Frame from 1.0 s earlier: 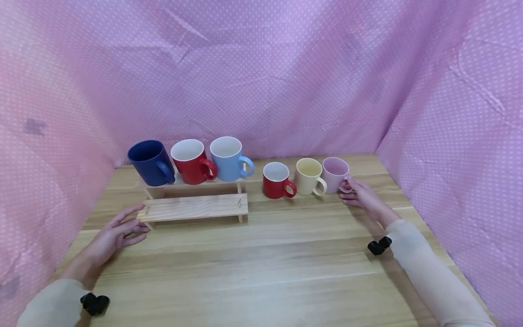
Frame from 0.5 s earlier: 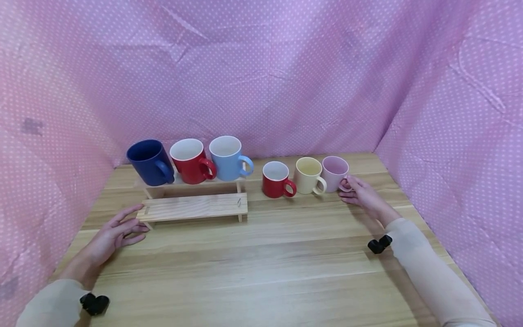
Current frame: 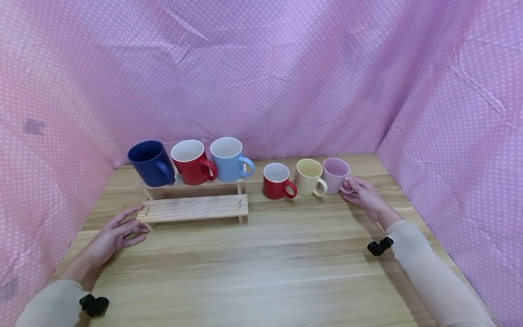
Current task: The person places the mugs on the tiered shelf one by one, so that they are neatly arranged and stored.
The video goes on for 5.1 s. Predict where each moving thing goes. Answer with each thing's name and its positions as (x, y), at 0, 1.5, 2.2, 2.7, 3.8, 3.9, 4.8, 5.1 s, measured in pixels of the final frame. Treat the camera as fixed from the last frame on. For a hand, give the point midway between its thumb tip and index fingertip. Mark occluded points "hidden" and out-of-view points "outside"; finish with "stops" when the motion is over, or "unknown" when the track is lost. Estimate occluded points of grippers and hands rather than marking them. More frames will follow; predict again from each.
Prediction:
pink mug: (336, 176) (274, 181) (214, 201) (178, 208) (159, 204) stops
right hand: (346, 182) (294, 190) (229, 205) (191, 211) (168, 213) stops

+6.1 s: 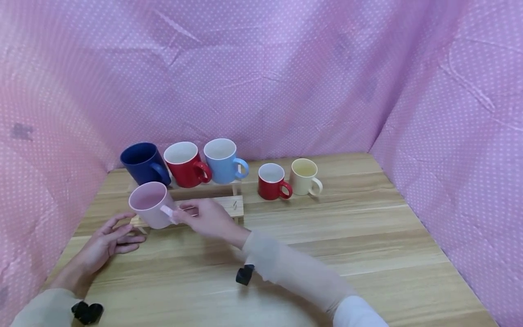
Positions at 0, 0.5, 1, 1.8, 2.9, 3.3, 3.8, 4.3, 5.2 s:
pale yellow mug: (304, 176) (304, 176) (304, 176) (304, 176) (304, 176) (302, 177) (305, 175) (308, 171) (245, 201)
right hand: (169, 213) (236, 196) (307, 168) (314, 184) (312, 184) (312, 183) (315, 182) (320, 179) (259, 207)

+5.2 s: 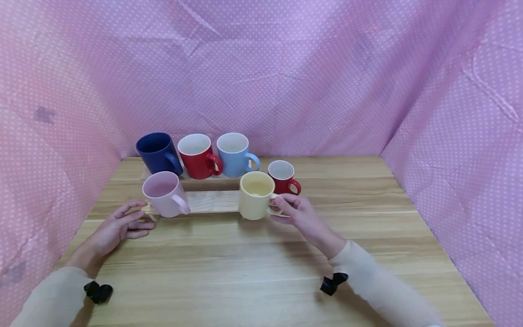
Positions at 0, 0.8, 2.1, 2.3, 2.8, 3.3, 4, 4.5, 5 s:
pale yellow mug: (257, 195) (213, 194) (200, 194) stops
right hand: (269, 203) (224, 199) (207, 205) (208, 204) (223, 202) (277, 174) (302, 170) (293, 181) (291, 184)

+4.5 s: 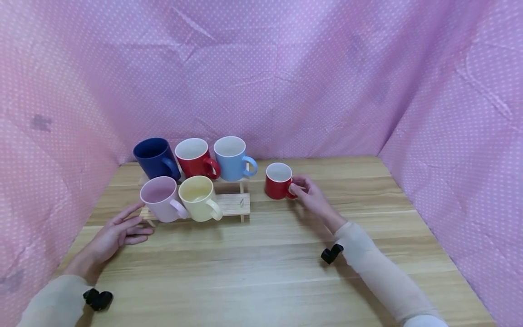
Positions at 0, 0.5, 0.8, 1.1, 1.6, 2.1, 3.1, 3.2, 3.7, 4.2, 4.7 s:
red mug with white interior: (279, 181) (278, 182) (277, 181) (278, 182) (277, 181) (278, 181) (266, 196) (261, 197) (240, 195) (232, 195) (231, 196)
right hand: (290, 183) (289, 186) (288, 185) (287, 185) (285, 189) (286, 188) (278, 205) (273, 206) (251, 202) (243, 202) (240, 208)

